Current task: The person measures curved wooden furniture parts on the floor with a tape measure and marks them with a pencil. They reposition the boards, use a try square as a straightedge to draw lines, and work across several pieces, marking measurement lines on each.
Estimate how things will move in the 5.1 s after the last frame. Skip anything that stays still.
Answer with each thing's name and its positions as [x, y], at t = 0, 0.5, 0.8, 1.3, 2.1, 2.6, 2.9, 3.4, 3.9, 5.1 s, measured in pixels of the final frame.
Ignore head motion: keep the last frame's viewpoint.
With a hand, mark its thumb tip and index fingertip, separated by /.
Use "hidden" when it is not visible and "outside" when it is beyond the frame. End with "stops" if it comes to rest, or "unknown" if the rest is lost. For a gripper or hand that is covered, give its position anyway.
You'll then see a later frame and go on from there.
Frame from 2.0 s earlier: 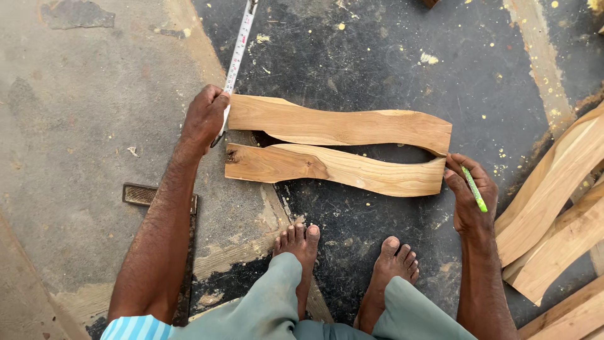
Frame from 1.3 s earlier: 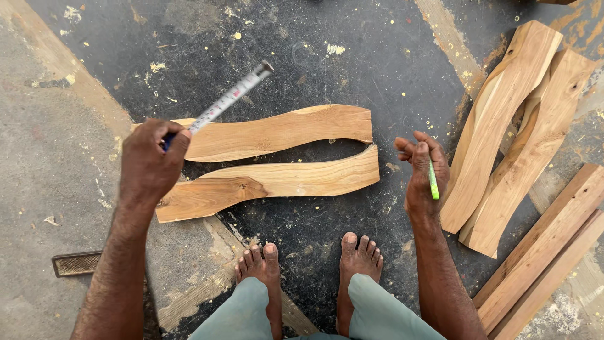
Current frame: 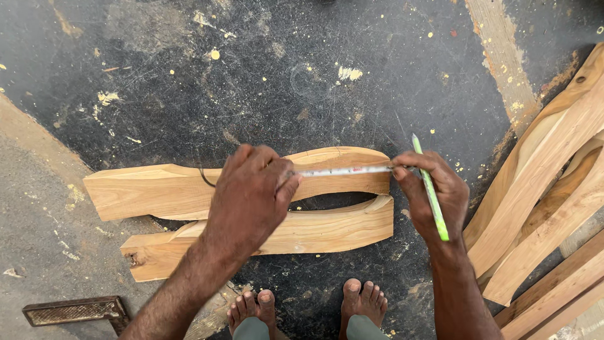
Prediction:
blue tape measure: [300, 173] [275, 295] [297, 298] [256, 188] [230, 231] [230, 235] [228, 236] [226, 232] [244, 296] outside
green pencil: [430, 188] [436, 255] [366, 302] [475, 192] [399, 232] [400, 234] [399, 230] [508, 265] outside [429, 261]
curved wooden board with dark knot: [272, 236] [272, 236] [272, 236] [272, 236] [272, 236] [272, 236] [272, 236] [272, 236] [272, 236] [259, 276]
left hand: [294, 182]/[286, 175] [281, 291]/[280, 287] [310, 283]/[309, 275] [278, 197]/[270, 185] [233, 218]/[236, 228] [234, 221]/[236, 231] [234, 221]/[234, 229] [229, 214]/[228, 220] [258, 287]/[263, 279] [165, 293]/[89, 256]
right hand: [399, 174]/[398, 167] [422, 236]/[408, 217] [340, 297]/[343, 269] [435, 178]/[440, 172] [356, 202]/[357, 195] [352, 200]/[355, 191] [363, 202]/[361, 194] [480, 231]/[461, 208] [594, 315]/[527, 265] [386, 268]/[415, 221]

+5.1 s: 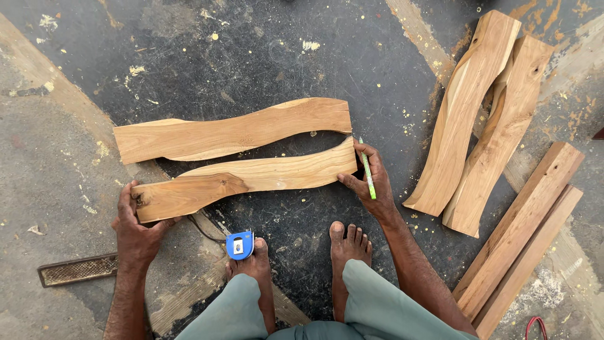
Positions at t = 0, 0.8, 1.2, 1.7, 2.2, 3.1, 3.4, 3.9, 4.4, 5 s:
blue tape measure: [240, 246] [240, 246] [240, 246] [240, 246] [240, 246] [240, 246] [240, 246] [249, 227] [310, 177] [356, 107]
green pencil: [367, 169] [363, 164] [364, 162] [362, 161] [364, 163] [385, 177] [364, 185] [300, 213] [324, 160] [365, 74]
left hand: [181, 218]/[130, 183] [182, 213]/[132, 179] [183, 213]/[132, 179] [183, 211]/[134, 176] [174, 217]/[122, 181] [220, 263]/[200, 250] [151, 247]/[126, 247] [267, 223]/[257, 214] [210, 169]/[216, 180] [120, 125]/[126, 126]
right hand: [338, 177]/[355, 146] [335, 169]/[352, 139] [336, 169]/[354, 138] [335, 169]/[352, 137] [338, 167]/[354, 136] [365, 166]/[354, 161] [342, 178]/[333, 175] [281, 220]/[287, 214] [318, 187]/[322, 170] [346, 96]/[356, 96]

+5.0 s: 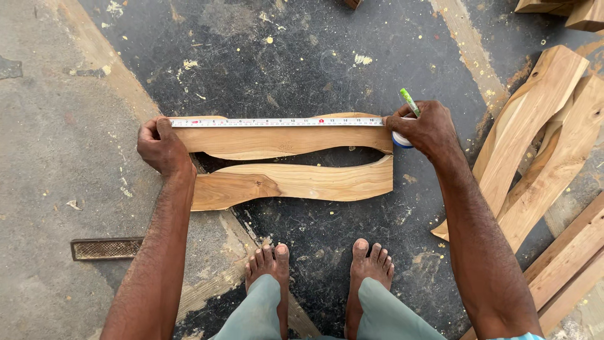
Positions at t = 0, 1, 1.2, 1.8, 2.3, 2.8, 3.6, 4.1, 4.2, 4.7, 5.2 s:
blue tape measure: [400, 138] [400, 136] [401, 136] [403, 133] [402, 132] [403, 132] [404, 133] [403, 152] [402, 154] [404, 154] [391, 140]
green pencil: [411, 103] [410, 102] [410, 102] [414, 103] [415, 103] [416, 103] [416, 103] [412, 119] [409, 121] [408, 117] [461, 104]
left hand: [163, 120]/[168, 122] [161, 120]/[166, 123] [161, 123]/[166, 125] [161, 123]/[165, 126] [161, 125]/[164, 127] [160, 124]/[164, 127] [160, 125]/[164, 128] [163, 144]/[164, 143] [164, 147]/[164, 146] [367, 186]/[367, 149] [372, 182]/[368, 145]
right hand: [388, 121]/[398, 123] [387, 119]/[396, 122] [387, 119]/[396, 122] [388, 120]/[397, 124] [389, 121]/[399, 125] [389, 121]/[399, 125] [390, 122]/[399, 126] [390, 140]/[403, 142] [388, 142]/[402, 144] [387, 140]/[401, 144] [445, 91]/[431, 115]

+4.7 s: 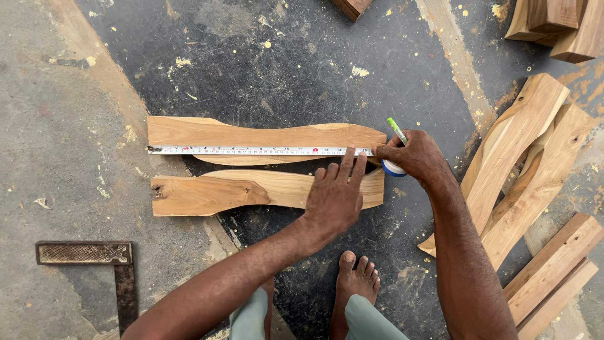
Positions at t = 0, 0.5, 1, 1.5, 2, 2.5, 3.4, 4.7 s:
blue tape measure: [393, 167] [380, 152] [359, 152] [355, 151] [354, 152] [373, 151] [376, 141] [375, 133]
green pencil: [397, 131] [449, 122] [363, 156] [360, 152] [361, 152] [398, 137] [392, 132] [390, 125]
left hand: [354, 197]/[356, 160] [360, 193]/[358, 156] [366, 191]/[356, 160] [369, 192]/[360, 164] [369, 192]/[360, 163] [368, 193]/[362, 154] [150, 133]/[145, 136] [152, 125]/[150, 123]
right hand: [376, 152]/[390, 156] [434, 109]/[419, 130] [353, 158]/[350, 148] [349, 155]/[349, 147] [349, 156]/[349, 147] [379, 142]/[387, 128] [360, 140]/[380, 135] [360, 133]/[380, 129]

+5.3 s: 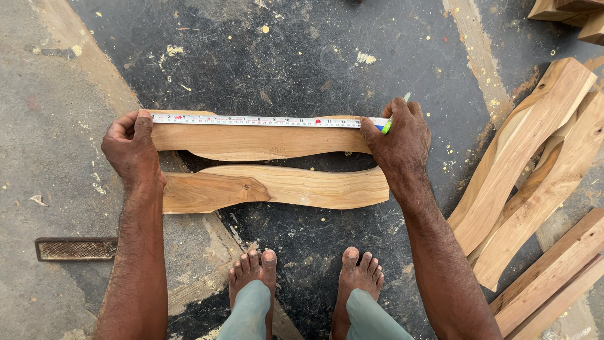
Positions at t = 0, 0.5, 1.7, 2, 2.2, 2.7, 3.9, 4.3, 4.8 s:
blue tape measure: [378, 124] [346, 202] [274, 147] [270, 146] [270, 145] [270, 146] [270, 148] [269, 147] [244, 163]
green pencil: [394, 115] [351, 190] [391, 130] [389, 129] [390, 129] [408, 145] [390, 157] [390, 157] [438, 194]
left hand: [144, 116]/[144, 115] [155, 113]/[146, 107] [281, 137]/[274, 133] [276, 134]/[271, 131] [276, 134]/[270, 131] [276, 135]/[270, 133] [275, 138]/[269, 134] [276, 137]/[270, 135] [261, 148]/[253, 148]
right hand: [363, 124]/[384, 120] [333, 198]/[335, 187] [376, 136]/[381, 124] [372, 136]/[379, 126] [371, 137]/[379, 125] [400, 140]/[396, 128] [369, 153]/[368, 144] [370, 152]/[369, 144] [419, 185]/[417, 175]

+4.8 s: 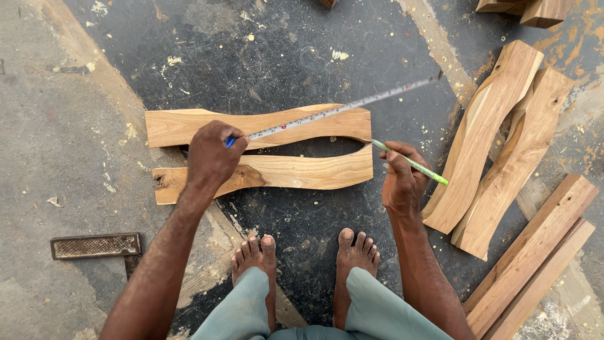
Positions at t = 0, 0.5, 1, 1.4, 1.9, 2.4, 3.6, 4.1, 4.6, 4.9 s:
blue tape measure: [231, 142] [192, 300] [200, 308] stops
green pencil: [410, 161] [369, 200] [352, 210] [304, 198] [314, 161] [314, 166] [316, 166] [350, 153] [341, 129] [339, 128]
metal try square: [130, 246] [130, 246] [103, 246] [252, 197] [299, 161] [298, 161] [300, 163] stops
left hand: [249, 139]/[242, 140] [210, 287]/[191, 280] [121, 266]/[108, 271] [244, 224]/[241, 190] [290, 153]/[278, 119] [309, 139]/[299, 102] [312, 141]/[300, 105] [313, 141]/[302, 103] [315, 140]/[307, 102] [316, 139]/[307, 100]
right hand: [392, 156]/[389, 148] [349, 197]/[341, 190] [333, 200]/[323, 192] [273, 211]/[293, 175] [291, 162]/[318, 140] [288, 169]/[314, 142] [291, 169]/[317, 144] [348, 143]/[342, 124] [335, 127]/[333, 117] [331, 127]/[332, 117]

